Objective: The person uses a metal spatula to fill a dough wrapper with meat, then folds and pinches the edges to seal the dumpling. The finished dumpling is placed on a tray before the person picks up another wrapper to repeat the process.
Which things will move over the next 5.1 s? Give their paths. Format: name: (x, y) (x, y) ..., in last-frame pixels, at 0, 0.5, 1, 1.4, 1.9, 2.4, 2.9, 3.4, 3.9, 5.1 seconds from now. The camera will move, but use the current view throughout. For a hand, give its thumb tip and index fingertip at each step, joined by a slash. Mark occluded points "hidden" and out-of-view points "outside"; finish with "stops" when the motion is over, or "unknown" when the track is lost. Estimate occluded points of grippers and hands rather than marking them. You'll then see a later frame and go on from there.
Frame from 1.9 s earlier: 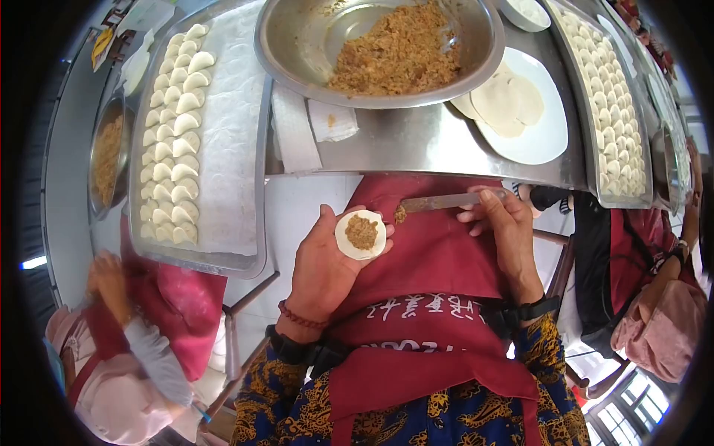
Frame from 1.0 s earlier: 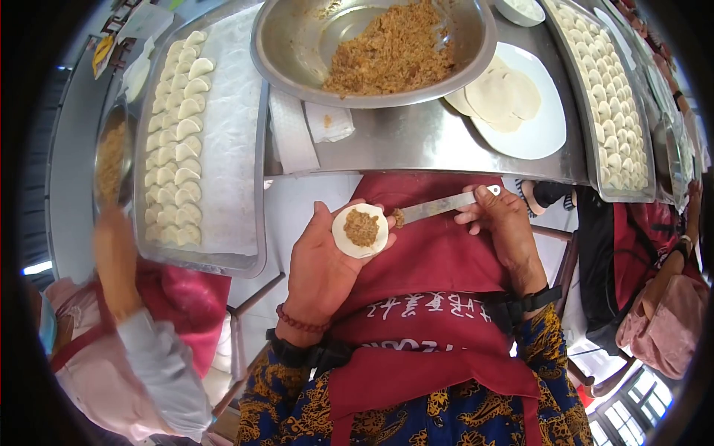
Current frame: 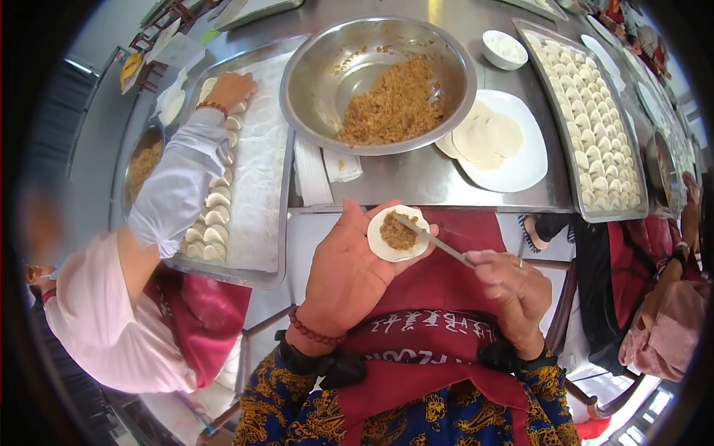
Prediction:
flat metal spatula: (446, 249) (441, 260) (437, 180) (430, 126) stops
dumpling wrapper with meat filling: (398, 233) (385, 229) (381, 216) (381, 204) (398, 211) (412, 215) (407, 217) (413, 204) (425, 208) (451, 226)
left hand: (344, 197)/(403, 203) (333, 197)/(393, 203) (331, 188)/(387, 193) (330, 175)/(387, 181) (344, 179)/(405, 184) (395, 202)/(424, 192) (419, 224)/(424, 197) (389, 212)/(407, 181) (406, 218)/(423, 186) (446, 234)/(449, 193)
right hand: (487, 287)/(483, 264) (469, 314)/(470, 298) (512, 210)/(509, 208) (444, 133)/(439, 119) (436, 226)/(440, 200) (428, 231)/(430, 225) (424, 210)/(419, 199) (429, 211)/(417, 185) (448, 206)/(437, 197) (461, 226)/(457, 216)

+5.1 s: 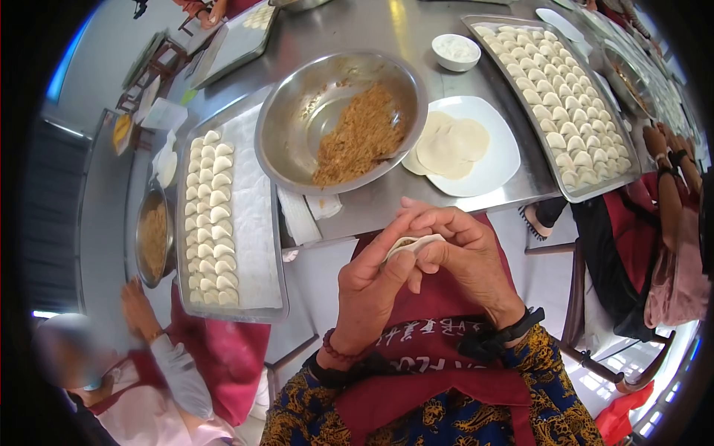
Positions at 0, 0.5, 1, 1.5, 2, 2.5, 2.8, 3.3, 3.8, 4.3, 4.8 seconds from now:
dumpling wrapper with meat filling: (413, 245) (421, 253) (404, 253) (400, 264) (401, 255) (407, 264) (413, 263) (415, 256) (390, 244) (338, 220) (315, 196)
left hand: (408, 254)/(408, 215) (410, 256)/(414, 212) (358, 226)/(414, 221) (361, 226)/(412, 237) (363, 228)/(416, 229) (372, 229)/(417, 228) (375, 230)/(421, 232) (384, 234)/(419, 228) (383, 246)/(392, 221) (339, 224)/(337, 192) (320, 200)/(311, 170)
right hand: (422, 243)/(417, 234) (419, 259)/(414, 252) (416, 252)/(415, 245) (406, 267)/(402, 253) (404, 257)/(402, 250) (405, 266)/(398, 253) (411, 260)/(407, 253) (413, 257)/(408, 237) (421, 218)/(423, 186) (381, 166)/(381, 146) (403, 145)/(399, 130)

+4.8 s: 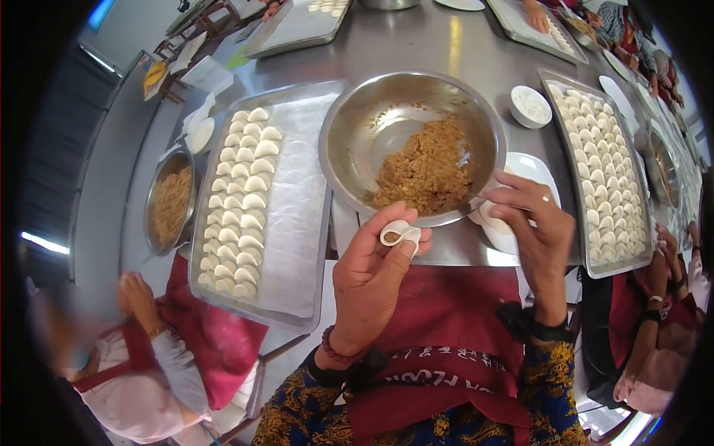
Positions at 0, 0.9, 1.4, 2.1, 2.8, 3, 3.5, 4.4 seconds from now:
flat metal spatula: (476, 203) (464, 262) (462, 256) (451, 202) (460, 208) stops
dumpling wrapper with meat filling: (400, 235) (408, 229) (415, 231) (412, 239) (450, 263) (453, 272) (450, 280) (443, 293)
left hand: (407, 242)/(400, 206) (409, 239)/(406, 204) (419, 242)/(416, 208) (411, 241)/(412, 208) (432, 253)/(453, 233) (429, 256)/(456, 239) (422, 258)/(453, 247) (423, 267)/(462, 258)
right hand: (493, 209)/(495, 195) (517, 338)/(522, 306) (505, 314)/(508, 290) (467, 213)/(469, 202) (459, 266)/(465, 239) (455, 273)/(458, 253) (452, 280)/(457, 272) (447, 295)/(445, 286)

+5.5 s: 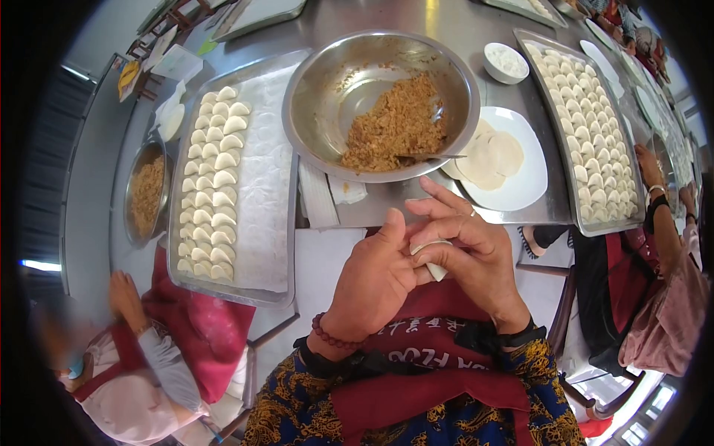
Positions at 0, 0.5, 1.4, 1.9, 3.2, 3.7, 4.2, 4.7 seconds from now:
left hand: (386, 208)/(438, 211) (383, 210)/(440, 218) (388, 223)/(437, 224) (380, 220)/(435, 227) unknown
right hand: (422, 253)/(418, 239) (417, 263)/(412, 248) (431, 250)/(427, 234) (443, 240)/(438, 236) (468, 127)/(457, 120) (507, 142)/(495, 147) (423, 262)/(419, 241) (422, 267)/(418, 250)

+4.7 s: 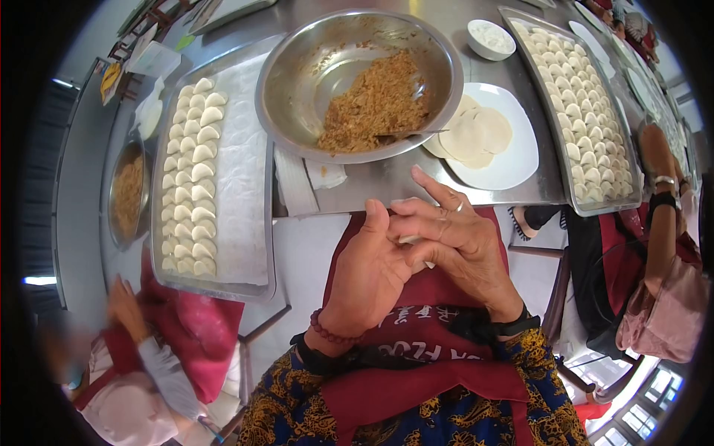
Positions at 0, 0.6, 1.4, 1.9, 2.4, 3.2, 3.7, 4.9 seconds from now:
dumpling wrapper with meat filling: (415, 244) (417, 240) (415, 234) (418, 227) (422, 227) (416, 229) (419, 228) hidden
left hand: (363, 200)/(427, 203) (352, 202)/(426, 204) (353, 205)/(425, 201) (384, 211)/(418, 199) (385, 211)/(425, 197) (380, 213)/(420, 195) (379, 212)/(416, 196) (384, 208)/(436, 215)
right hand: (405, 252)/(399, 233) (411, 249)/(404, 229) (416, 239)/(413, 225) (418, 237)/(413, 208) (419, 230)/(415, 212) (417, 246)/(415, 205) (421, 241)/(418, 212) (416, 273)/(411, 258)

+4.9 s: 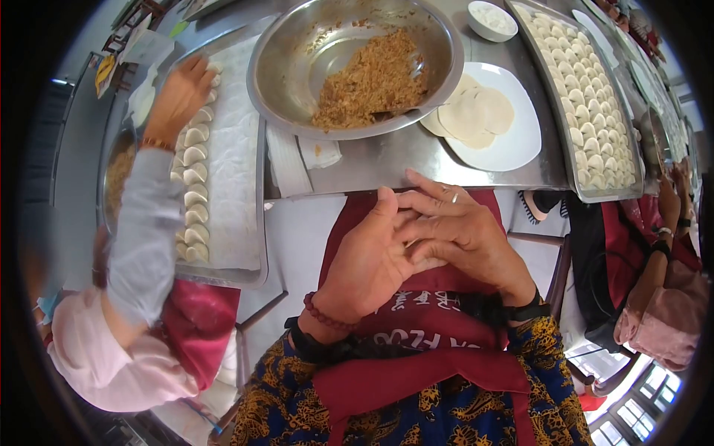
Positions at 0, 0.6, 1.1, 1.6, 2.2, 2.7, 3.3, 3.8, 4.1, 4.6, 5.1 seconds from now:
dumpling wrapper with meat filling: hidden (421, 234) (428, 223) (430, 216) (428, 216) (423, 217) (423, 225) (423, 206) (404, 177) (363, 155) (374, 152)
left hand: (380, 187)/(435, 195) (375, 188)/(434, 200) (372, 184)/(436, 193) (362, 185)/(434, 187) (369, 186)/(438, 184) (362, 188)/(432, 184) (375, 175)/(440, 187) (388, 155)/(447, 177) (375, 173)/(424, 187) (369, 181)/(408, 187) (395, 183)/(426, 188)
right hand: (414, 256)/(409, 240) (425, 242)/(418, 231) (425, 230)/(417, 208) (431, 236)/(429, 183) (424, 243)/(422, 204) (426, 243)/(427, 213) (432, 233)/(424, 213) (450, 203)/(442, 200) (421, 174)/(414, 166) (377, 159)/(374, 149) (479, 118)/(491, 102)

